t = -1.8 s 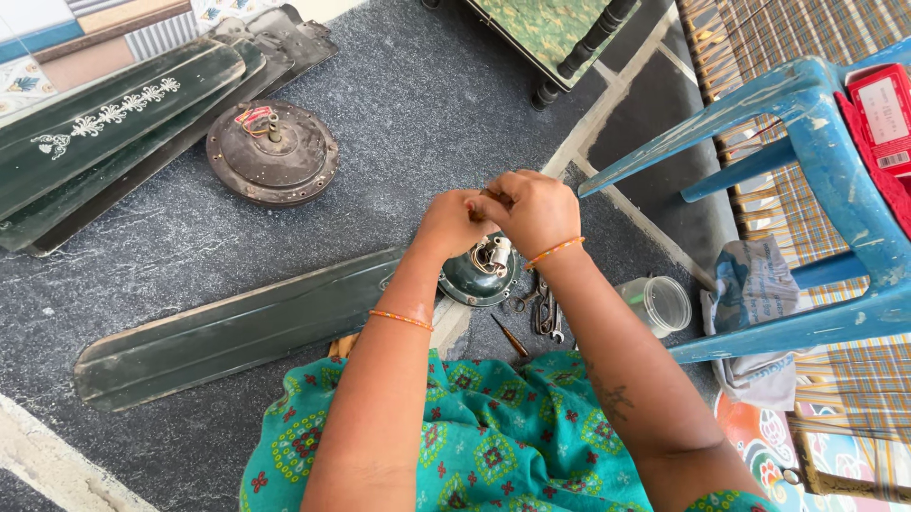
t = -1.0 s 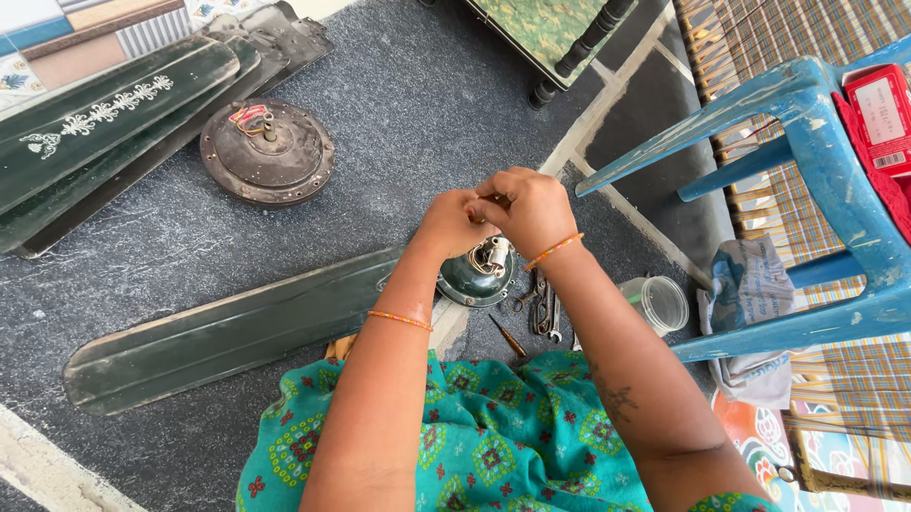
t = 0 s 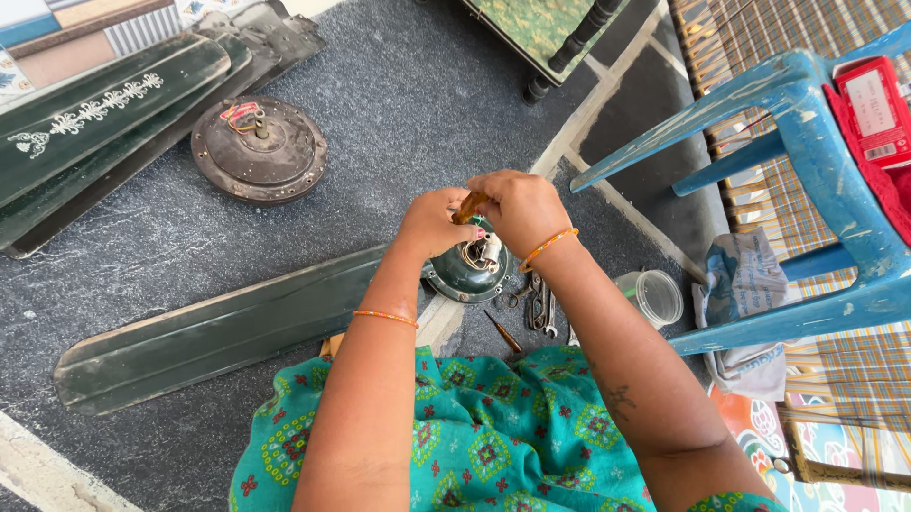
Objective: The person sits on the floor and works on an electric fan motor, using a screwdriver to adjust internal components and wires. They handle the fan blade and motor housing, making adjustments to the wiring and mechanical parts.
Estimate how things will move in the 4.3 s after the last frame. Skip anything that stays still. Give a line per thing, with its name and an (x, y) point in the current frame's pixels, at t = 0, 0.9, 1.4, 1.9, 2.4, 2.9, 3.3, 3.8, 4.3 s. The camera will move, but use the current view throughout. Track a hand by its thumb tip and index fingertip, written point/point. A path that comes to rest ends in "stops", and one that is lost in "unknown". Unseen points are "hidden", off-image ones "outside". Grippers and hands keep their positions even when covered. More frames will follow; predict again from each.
screwdriver with amber handle: (467, 209) (461, 208) (463, 214) (460, 206) (464, 200) (470, 207) (464, 196) (469, 187) (477, 200)
left hand: (479, 235)/(475, 203) (472, 230)/(465, 216) (478, 222)/(470, 212) (469, 214)/(469, 213) (473, 213)/(465, 216) (473, 215)/(463, 214) (481, 203)/(477, 198) (493, 187)/(482, 179) (508, 183)/(495, 195)
right hand: (483, 204)/(473, 185) (460, 202)/(474, 187) (470, 199)/(476, 183) (464, 210)/(463, 195) (460, 204)/(469, 190) (456, 201)/(479, 207) (487, 228)/(505, 195) (516, 259)/(517, 250) (499, 267)/(500, 253)

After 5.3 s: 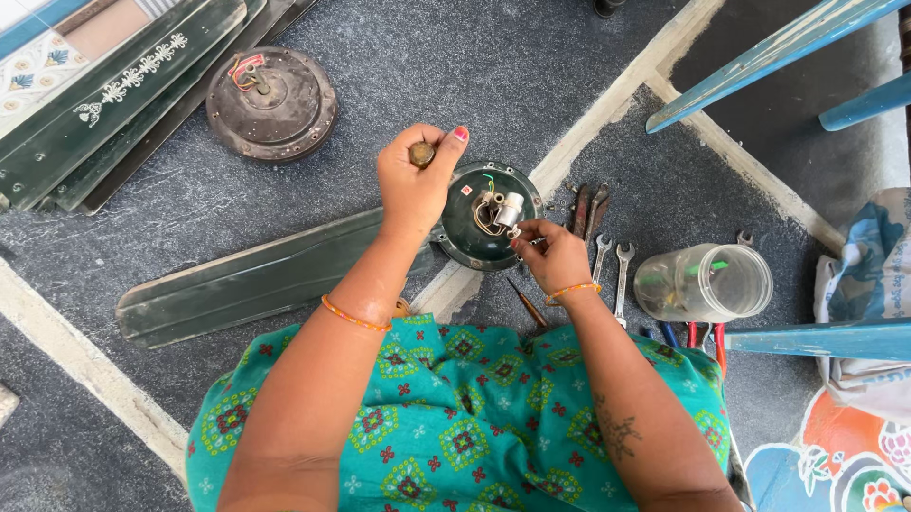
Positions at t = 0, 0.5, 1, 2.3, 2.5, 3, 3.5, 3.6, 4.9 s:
screwdriver with amber handle: (421, 158) (416, 162) (409, 145) (437, 144) (437, 128) (427, 172) (458, 189) (525, 238) (369, 195)
left hand: (462, 135)/(451, 156) (452, 154)/(447, 141) (450, 127)/(442, 144) (472, 145)/(470, 147) (478, 113)/(450, 130) (456, 135)/(448, 174) (499, 194)/(485, 202) (546, 249)/(535, 243) (353, 150)/(360, 175)
right hand: (515, 245)/(521, 229) (515, 245)/(520, 229) (513, 245)/(519, 229) (510, 251)/(516, 233) (509, 251)/(519, 227) (498, 275)/(521, 226) (496, 280)/(520, 229) (500, 275)/(515, 233) (586, 235)/(595, 229)

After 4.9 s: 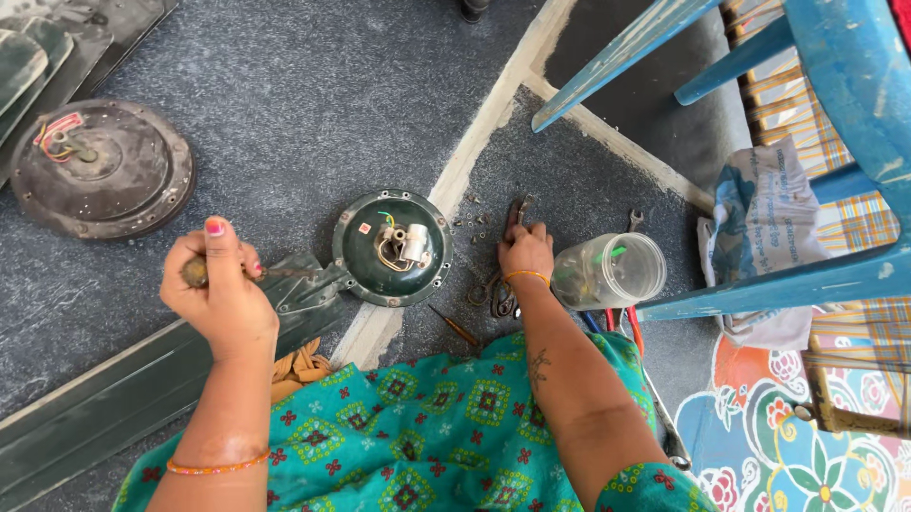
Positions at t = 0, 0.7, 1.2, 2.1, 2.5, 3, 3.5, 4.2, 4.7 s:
screwdriver with amber handle: (248, 272) (190, 282) (206, 295) (173, 304) (186, 299) (183, 299) (185, 297) (206, 287) (213, 292)
left hand: (214, 224)/(231, 250) (187, 232)/(208, 257) (136, 228)/(183, 253) (52, 251)/(123, 279) (72, 245)/(136, 272) (64, 243)/(130, 273) (73, 241)/(132, 271) (70, 250)/(133, 274) (81, 253)/(136, 281)
right hand: (501, 245)/(509, 238) (485, 232)/(487, 228) (399, 279)/(390, 278) (366, 293)/(356, 287) (380, 292)/(361, 285) (382, 295)/(364, 288) (379, 294)/(364, 291) (524, 235)/(525, 227) (522, 242)/(523, 238)

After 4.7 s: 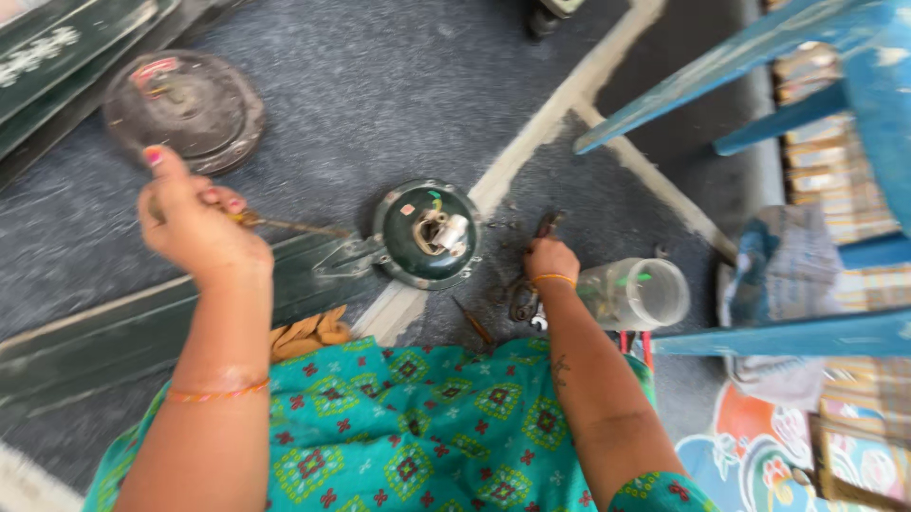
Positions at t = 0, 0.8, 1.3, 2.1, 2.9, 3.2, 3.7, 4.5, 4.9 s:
screwdriver with amber handle: (249, 219) (238, 219) (222, 221) stops
left hand: (147, 151)/(184, 192) (178, 147)/(212, 181) (141, 148)/(187, 180) (134, 147)/(186, 179) (129, 148)/(185, 182) (132, 148)/(183, 181) (136, 147)/(186, 180) stops
right hand: (529, 254)/(531, 251) (519, 209)/(522, 202) (380, 262)/(377, 253) (376, 261)/(371, 252) (380, 259)/(376, 254) stops

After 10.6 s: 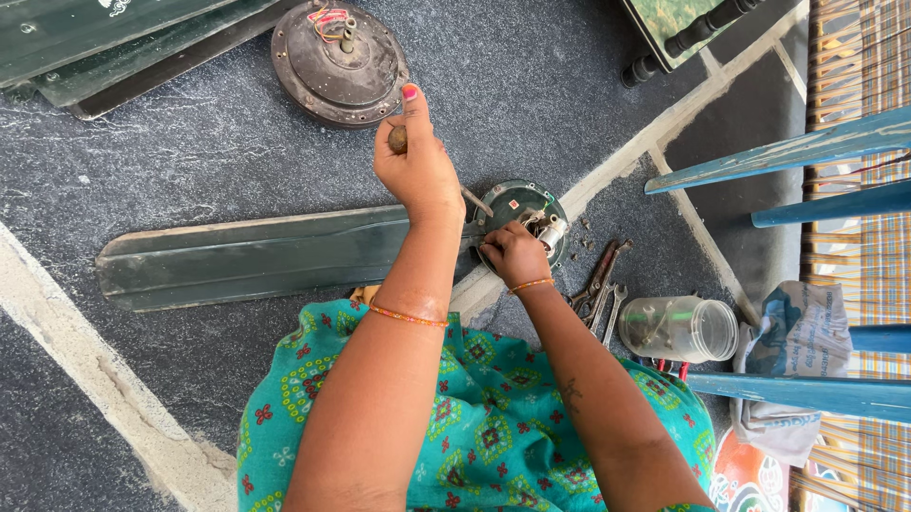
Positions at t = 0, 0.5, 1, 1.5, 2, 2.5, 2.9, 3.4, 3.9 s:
screwdriver with amber handle: (440, 174) (440, 174) (438, 172) (436, 173) (437, 171) (436, 172) (440, 177) (458, 180) (499, 198)
left hand: (408, 90)/(422, 130) (406, 89)/(422, 129) (406, 88)/(420, 127) (404, 88)/(420, 127) (403, 88)/(420, 127) (403, 89)/(419, 129) (412, 96)/(425, 137) (472, 126)/(467, 161) (518, 150)/(504, 177)
right hand: (485, 247)/(489, 241) (488, 245)/(486, 240) (486, 248)/(486, 240) (483, 247)/(489, 240) (481, 247)/(488, 241) (481, 246)/(484, 240) (477, 251)/(485, 241) (530, 279)/(534, 263) (518, 270)/(522, 251)

